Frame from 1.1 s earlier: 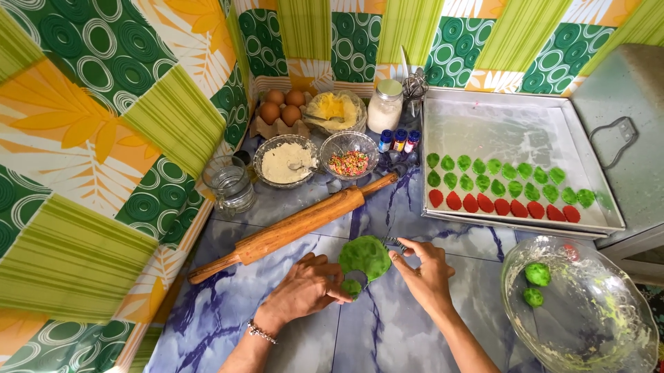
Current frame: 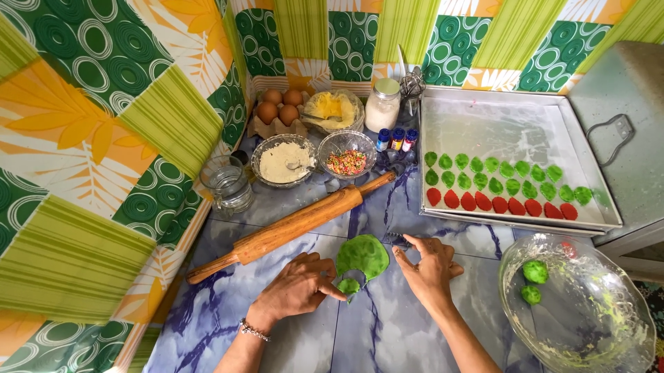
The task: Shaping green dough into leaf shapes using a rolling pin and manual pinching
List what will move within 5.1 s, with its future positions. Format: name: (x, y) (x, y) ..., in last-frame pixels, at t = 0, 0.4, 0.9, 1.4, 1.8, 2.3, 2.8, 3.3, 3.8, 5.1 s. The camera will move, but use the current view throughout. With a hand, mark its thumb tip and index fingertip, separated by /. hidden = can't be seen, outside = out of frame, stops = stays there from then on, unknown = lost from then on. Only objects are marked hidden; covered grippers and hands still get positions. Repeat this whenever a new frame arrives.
tiny green dough scrap: (351, 298) (350, 301) (351, 304) hidden hidden hidden (310, 252) stops
left hand: (326, 288)/(346, 300) (329, 290)/(333, 298) (346, 304)/(358, 303) (351, 306)/(350, 308) (336, 276)/(340, 275) (313, 254)/(323, 249) (331, 283)/(351, 275) (335, 286)/(345, 283) (348, 285)/(353, 268) (358, 272)/(357, 261)
right hand: (396, 251)/(403, 240) (398, 251)/(404, 239) (398, 250)/(406, 238) (398, 251)/(407, 235) (398, 250)/(406, 233) (369, 271)/(369, 256) (380, 282)/(357, 269) (375, 282)/(356, 271) (361, 283)/(356, 273) (360, 291)/(361, 271)

